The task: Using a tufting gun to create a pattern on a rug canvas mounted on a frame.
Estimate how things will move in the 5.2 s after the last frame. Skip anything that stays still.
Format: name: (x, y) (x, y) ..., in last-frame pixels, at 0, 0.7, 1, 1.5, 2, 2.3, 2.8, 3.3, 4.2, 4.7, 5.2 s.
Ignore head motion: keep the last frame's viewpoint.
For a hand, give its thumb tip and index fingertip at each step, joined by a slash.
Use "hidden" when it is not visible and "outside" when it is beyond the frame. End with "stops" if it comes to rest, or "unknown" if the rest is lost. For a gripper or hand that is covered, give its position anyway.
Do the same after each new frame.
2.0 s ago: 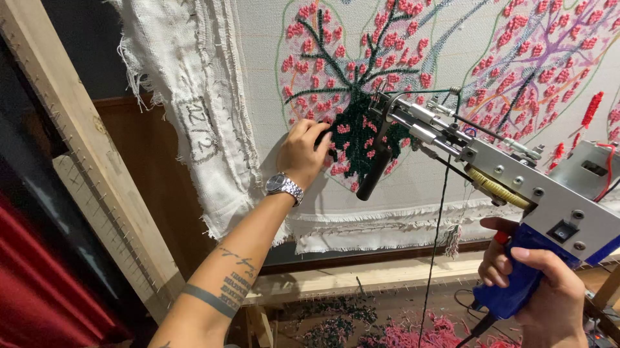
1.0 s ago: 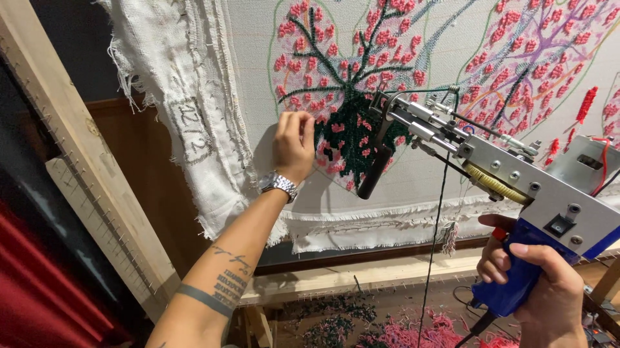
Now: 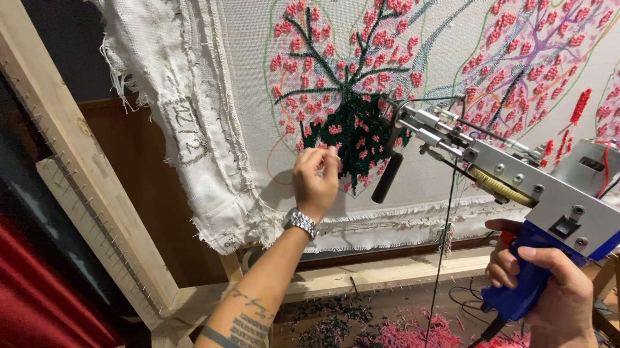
blue and silver tufting gun: (518, 180) (527, 187) (536, 189) (478, 209) (463, 207) (473, 208) (490, 212) (496, 184) (472, 166) (440, 166) (447, 176)
dark green yarn strand: (445, 232) (440, 236) (452, 238) (393, 250) (376, 250) (375, 254) (377, 259) (412, 239) (386, 225) (366, 223) (374, 230)
left hand: (332, 150)/(335, 158) (368, 133)/(360, 91) (357, 158)/(337, 136) (372, 216)/(373, 194) (375, 218)/(382, 222) (383, 223)/(381, 228) (386, 230)/(381, 236) (375, 195)/(376, 198) (354, 177)/(363, 185) (344, 171)/(353, 177) (345, 173)/(350, 183)
right hand: (529, 251)/(490, 230) (544, 268)/(502, 241) (560, 270)/(517, 246) (525, 277)/(488, 264) (514, 267)/(475, 252) (521, 269)/(487, 248) (542, 286)/(503, 257) (548, 272)/(525, 250) (497, 232)/(482, 214) (438, 221)/(436, 211) (438, 236)/(433, 227)

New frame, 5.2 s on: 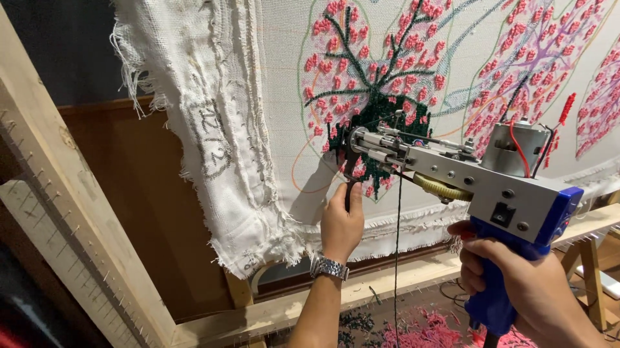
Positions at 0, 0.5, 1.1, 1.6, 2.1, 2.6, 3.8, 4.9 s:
blue and silver tufting gun: (470, 182) (464, 175) (462, 173) (502, 184) (521, 181) (544, 187) (532, 186) (530, 185)
dark green yarn strand: (397, 242) (402, 240) (408, 240) (441, 244) (417, 246) (442, 239) (433, 237) (439, 243)
left hand: (359, 183)/(357, 193) (359, 181)/(357, 186) (355, 177)/(349, 178) (405, 181)/(410, 176) (429, 203)/(432, 206) (362, 169)/(357, 148) (342, 135)/(336, 111) (326, 129)/(321, 128)
right hand: (472, 242)/(458, 233) (463, 234)/(448, 226) (461, 229)/(448, 226) (516, 250)/(493, 234) (548, 255)/(519, 230) (594, 268)/(541, 240) (575, 266)/(532, 243) (571, 266)/(521, 240)

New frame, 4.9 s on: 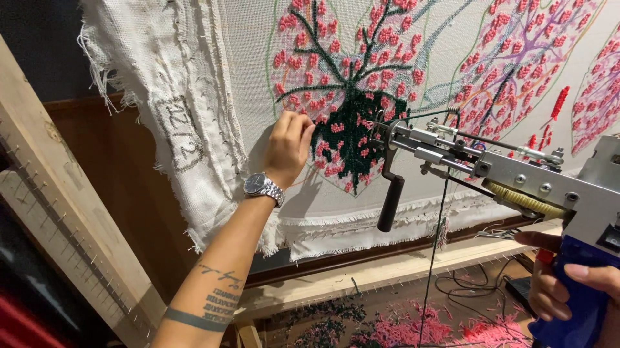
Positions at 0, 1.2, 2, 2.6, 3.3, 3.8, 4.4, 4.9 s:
blue and silver tufting gun: (533, 184) (526, 189) (527, 191) (523, 198) (529, 201) (518, 229) (515, 234) (500, 227)
dark green yarn strand: (435, 242) (429, 241) (431, 242) (430, 241) (431, 245) (412, 273) (399, 283) (393, 277)
left hand: (313, 126)/(309, 125) (354, 131)/(356, 116) (356, 134)/(364, 135) (334, 137)/(342, 142) (362, 183)/(383, 191) (419, 230)/(419, 241) (415, 251)/(412, 262) (408, 244)/(411, 252)
right hand: (571, 272)/(522, 242) (572, 269)/(518, 248) (574, 273)/(517, 248) (568, 277)/(516, 254) (573, 281)/(522, 256) (576, 295)/(522, 271) (574, 298)/(520, 274) (558, 292)/(507, 274)

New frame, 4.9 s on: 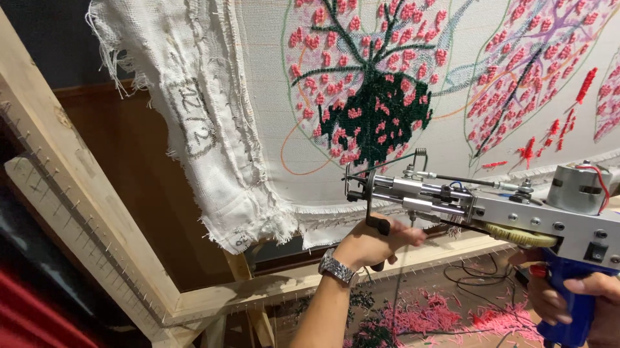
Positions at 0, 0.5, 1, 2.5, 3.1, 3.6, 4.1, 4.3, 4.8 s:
blue and silver tufting gun: (515, 216) (503, 207) (504, 205) (486, 181) (483, 187) (475, 178) (454, 174) (454, 174) (462, 168)
dark green yarn strand: (401, 266) (400, 258) (403, 253) (403, 234) (403, 236) (398, 229) (390, 230) (392, 228) (421, 221)
left hand: (418, 233)/(421, 241) (406, 204)/(420, 215) (402, 199)/(415, 209) (379, 172)/(386, 178) (365, 186)/(364, 202) (360, 183)/(362, 199) (360, 171)/(367, 178) (361, 171)/(369, 178) (361, 166)/(367, 174)
right hand: (574, 283)/(520, 263) (548, 267)/(521, 257) (541, 262)/(516, 258) (495, 237)/(493, 223) (488, 241)/(490, 226) (482, 231)/(479, 218) (456, 227)/(465, 228) (452, 224)/(461, 227) (464, 225)/(460, 218)

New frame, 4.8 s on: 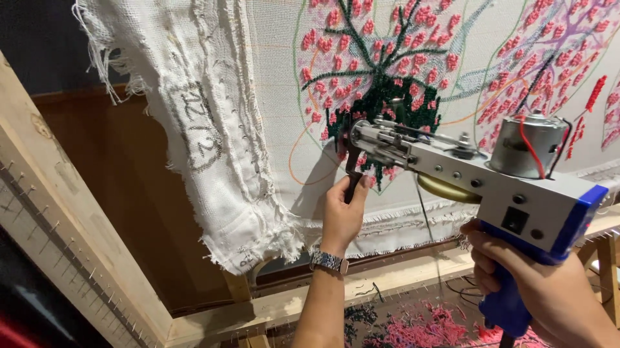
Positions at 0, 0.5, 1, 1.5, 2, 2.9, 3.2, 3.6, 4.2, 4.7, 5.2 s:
blue and silver tufting gun: (475, 181) (519, 185) (548, 158) (577, 138) (583, 150) (557, 184) (527, 200) (517, 203) (501, 201) (464, 207) (460, 208)
dark green yarn strand: (432, 237) (432, 240) (463, 220) (505, 217) (498, 221) (471, 248) (429, 263) (424, 265) (410, 261) (420, 262) (418, 260)
left hand: (366, 178)/(371, 187) (412, 189)/(410, 177) (446, 183)/(443, 178) (349, 140)/(338, 128) (326, 130)/(328, 137) (369, 180)/(365, 178) (413, 215)/(410, 192) (429, 209)/(432, 214) (415, 211)/(409, 213) (378, 190)/(375, 204) (378, 186)/(369, 207)
right hand: (481, 242)/(474, 234) (545, 253)/(522, 241) (592, 242)/(553, 221) outside/(584, 210) outside/(582, 218) (592, 263)/(553, 247) (562, 273)/(531, 251) (551, 275)/(524, 247) (535, 272)/(513, 240) (488, 263)/(484, 245) (474, 268)/(467, 250)

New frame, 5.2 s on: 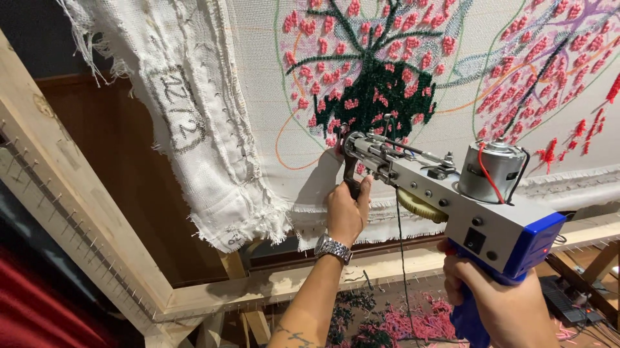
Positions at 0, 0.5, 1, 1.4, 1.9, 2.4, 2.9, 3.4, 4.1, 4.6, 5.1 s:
blue and silver tufting gun: (450, 203) (452, 203) (450, 199) (455, 196) (517, 192) (532, 194) (556, 188) (524, 189) (479, 187) (445, 187) (443, 186)
dark green yarn strand: (400, 251) (396, 251) (399, 229) (402, 212) (449, 245) (458, 248) (450, 244) (428, 251) (410, 249) (407, 244) hidden
left hand: (370, 177)/(363, 197) (369, 178)/(362, 197) (365, 171)/(356, 190) (366, 166)/(359, 182) (417, 188)/(427, 183) (425, 190)/(443, 180) (445, 199)/(447, 199) (423, 195)/(434, 201) (408, 211)/(404, 216) (391, 177)/(392, 181) (386, 174)/(386, 178)
right hand: (454, 264)/(451, 246) (455, 262)/(449, 248) (449, 260)/(441, 247) (457, 256)/(452, 247) (538, 274)/(521, 233) (555, 275)/(536, 242) (583, 274)/(557, 244) (553, 272)/(533, 242) (504, 253)/(493, 230) (452, 245)/(446, 239) (447, 247)/(440, 241)

